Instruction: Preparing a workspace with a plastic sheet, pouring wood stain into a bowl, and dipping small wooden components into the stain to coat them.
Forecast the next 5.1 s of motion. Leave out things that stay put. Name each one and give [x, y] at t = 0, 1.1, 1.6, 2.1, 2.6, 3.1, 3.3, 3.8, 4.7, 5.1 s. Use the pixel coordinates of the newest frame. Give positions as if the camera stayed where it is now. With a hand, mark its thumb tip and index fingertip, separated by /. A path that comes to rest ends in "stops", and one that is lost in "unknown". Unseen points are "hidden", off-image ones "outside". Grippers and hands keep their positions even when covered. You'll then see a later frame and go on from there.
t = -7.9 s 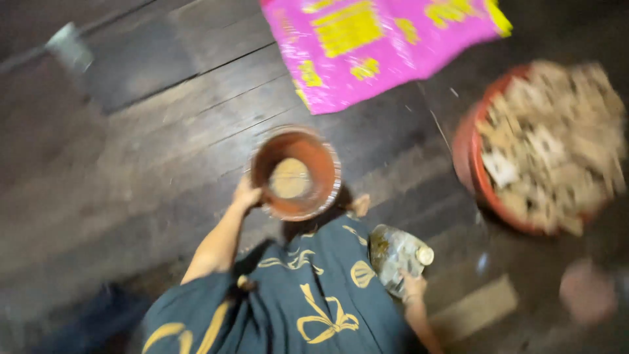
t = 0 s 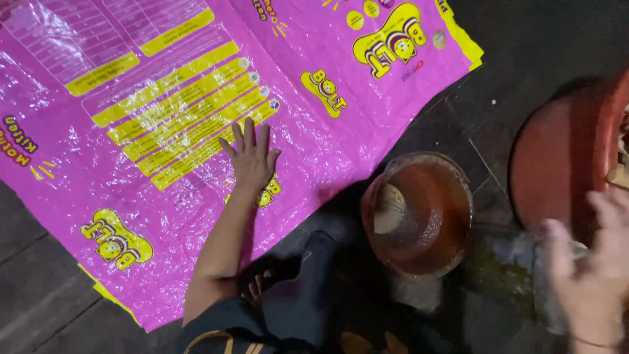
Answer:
pink plastic sheet: [211, 118] [214, 117] [219, 101] [233, 88] [239, 80] [240, 80] [208, 88] stops
left hand: [279, 148]/[266, 121] [154, 205]/[115, 200] [151, 205]/[113, 199] [121, 98]/[76, 63] [107, 106]/[55, 86] [18, 231]/outside [3, 333]/outside [9, 328]/outside [158, 316]/[170, 301] outside
right hand: [546, 223]/[592, 194] [307, 113]/[324, 100] [291, 96]/[299, 78] [283, 98]/[291, 76] [284, 97]/[292, 76] [271, 100]/[286, 75] [233, 145]/[239, 113] [225, 144]/[231, 115] outside outside

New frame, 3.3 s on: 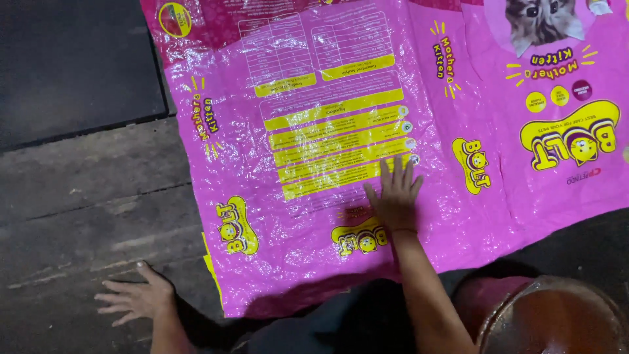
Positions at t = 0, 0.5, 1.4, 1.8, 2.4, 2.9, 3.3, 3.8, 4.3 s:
pink plastic sheet: [393, 128] [393, 128] [393, 128] [393, 128] [393, 128] [393, 128] [393, 128] outside outside
left hand: [139, 264]/[104, 285] [141, 259]/[105, 277] [260, 326]/[270, 314] outside [236, 228]/[226, 206] [105, 230]/[70, 230] [122, 235]/[89, 236] [130, 238]/[97, 238] [126, 238]/[99, 240]
right hand: [364, 186]/[384, 160] [363, 186]/[376, 159] outside outside outside [216, 135]/[221, 119] outside outside outside

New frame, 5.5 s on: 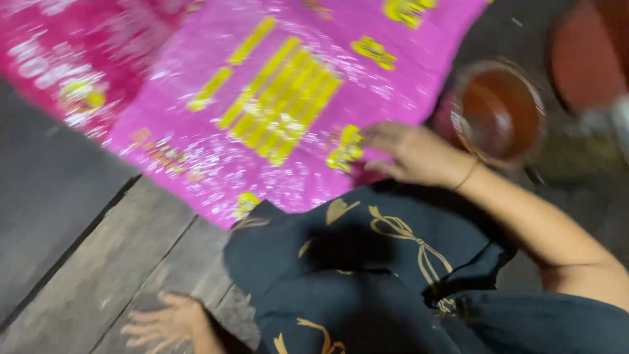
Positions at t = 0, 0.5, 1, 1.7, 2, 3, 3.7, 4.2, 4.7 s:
orange plastic bucket: [494, 113] [494, 113] [494, 113] [490, 116] [513, 101] stops
stained plastic jug: [588, 146] [588, 146] [588, 146] [595, 169] [564, 205] [559, 249] [549, 230] [543, 220] [547, 227]
cream jug cap: hidden hidden hidden outside [622, 150] [619, 186] [613, 163] [622, 164] outside

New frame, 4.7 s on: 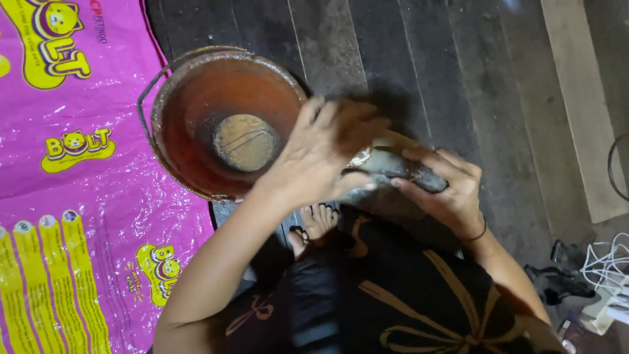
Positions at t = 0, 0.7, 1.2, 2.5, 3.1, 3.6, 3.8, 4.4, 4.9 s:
stained plastic jug: [383, 175] [383, 179] [381, 167] [283, 240] [238, 256] [219, 248] [213, 248] [204, 253] [201, 254]
cream jug cap: [360, 156] [354, 162] [302, 168] [228, 317] hidden hidden hidden hidden hidden
left hand: [378, 187]/[373, 140] [367, 172]/[381, 142] [332, 175]/[321, 159] [237, 306]/[231, 292] [180, 342]/[181, 324] [145, 339]/[149, 324] [134, 342]/[138, 326] [113, 347]/[123, 331] [105, 349]/[117, 337]
right hand: [393, 174]/[403, 151] [393, 174]/[404, 150] [393, 185]/[413, 151] [341, 235]/[338, 205] [286, 199]/[274, 176] [274, 167]/[265, 151] [271, 161]/[261, 147] [270, 151]/[262, 141] [271, 147]/[263, 140]

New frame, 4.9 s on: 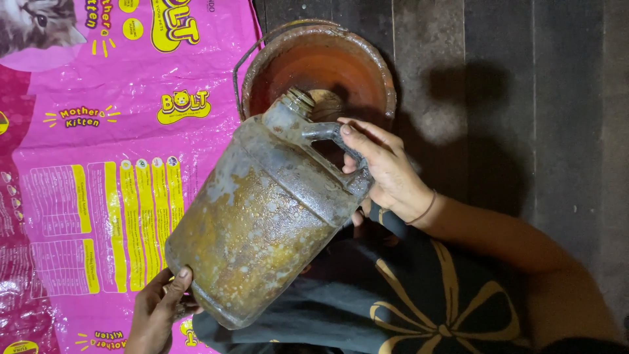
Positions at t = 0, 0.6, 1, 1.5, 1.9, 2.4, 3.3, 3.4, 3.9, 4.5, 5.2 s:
stained plastic jug: [265, 216] [263, 215] [260, 217] [255, 223] [249, 225] [240, 223] [228, 228] [228, 228] [223, 229] [220, 229] [218, 232]
left hand: [186, 274]/[194, 267] [181, 273]/[187, 264] [176, 273]/[184, 267] [169, 278]/[178, 273] [165, 279]/[172, 272] [156, 273]/[165, 271] [141, 277]/[148, 274] [140, 278]/[147, 275] [137, 279]/[137, 274] [134, 278]/[135, 274] [128, 280]/[136, 281]
right hand: [344, 130]/[337, 122] [344, 128]/[338, 120] [342, 128]/[337, 122] [336, 134]/[331, 128] [331, 136]/[325, 132] [327, 137]/[323, 132] [321, 143]/[319, 139] [321, 144]/[319, 139] [319, 143]/[319, 143] stops

